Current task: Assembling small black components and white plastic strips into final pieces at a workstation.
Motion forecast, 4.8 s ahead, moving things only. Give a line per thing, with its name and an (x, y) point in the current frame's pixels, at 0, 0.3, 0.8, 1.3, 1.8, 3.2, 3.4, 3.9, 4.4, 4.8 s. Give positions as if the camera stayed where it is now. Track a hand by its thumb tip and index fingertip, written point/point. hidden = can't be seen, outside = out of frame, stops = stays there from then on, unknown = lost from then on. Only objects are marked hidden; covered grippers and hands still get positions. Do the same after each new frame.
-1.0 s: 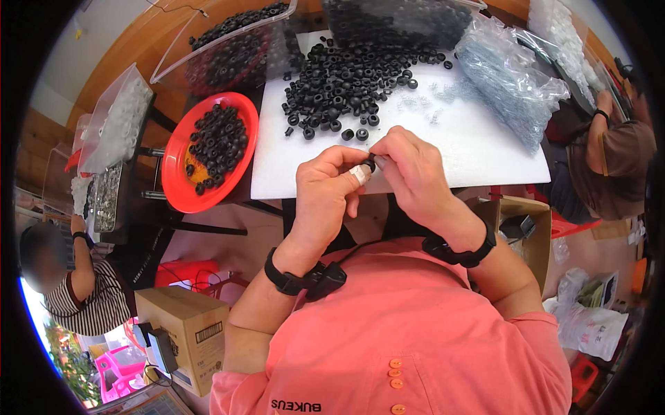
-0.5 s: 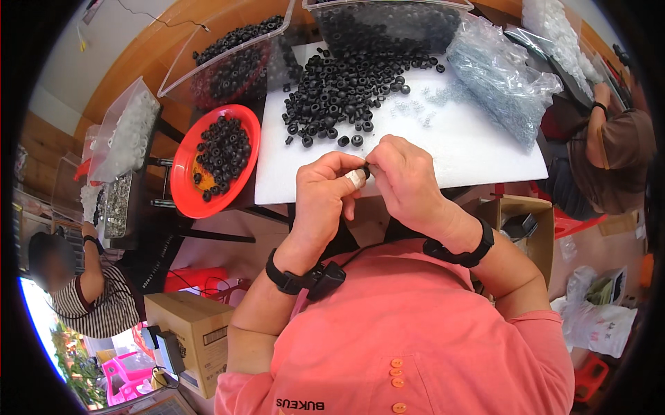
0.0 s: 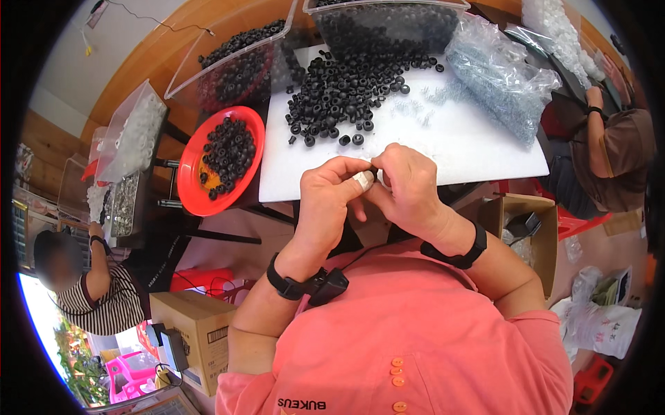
black round plastic cap: (357, 139) (357, 139) (357, 139) (357, 139) (358, 141) (360, 157) (359, 161) (351, 164) (309, 169) (285, 171)
left hand: (366, 174)/(373, 170) (367, 178)/(377, 181) (356, 183)/(365, 183) (261, 154)/(256, 140) (350, 153)/(356, 138) (356, 160)/(358, 150) (352, 160)/(358, 152) (342, 164)/(351, 155) (300, 169)/(310, 159) (279, 174)/(290, 161)
right hand: (372, 182)/(383, 171) (371, 187)/(386, 175) (362, 194)/(372, 182) (444, 117)/(448, 112) (405, 113)/(397, 110) (388, 153)/(393, 149) (376, 159)/(378, 156) (361, 178)/(360, 159) (355, 180)/(347, 160) (328, 137)/(319, 134)

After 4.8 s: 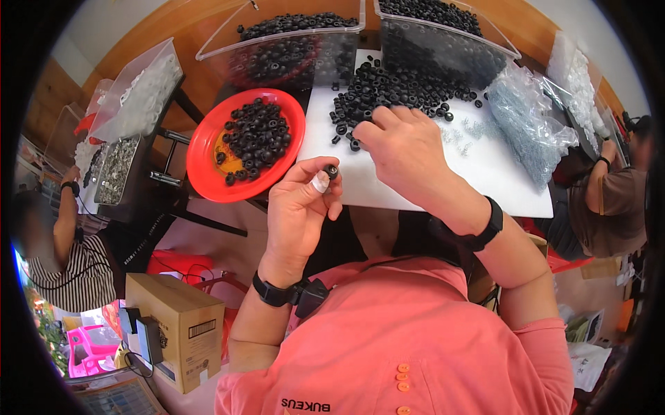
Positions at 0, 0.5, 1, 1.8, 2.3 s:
black round plastic cap: (330, 171) (326, 172) (329, 171) (393, 174) (395, 175)
small black plastic insert: hidden hidden hidden (424, 168) (401, 168)
left hand: (323, 173)/(334, 161) (317, 174)/(329, 162) (321, 171)/(332, 161) (387, 176)/(394, 164) (388, 176)/(394, 166)
right hand: (377, 146)/(368, 140) (355, 149)/(351, 141) (441, 178)/(438, 176) (427, 174)/(433, 170) (405, 172)/(406, 170)

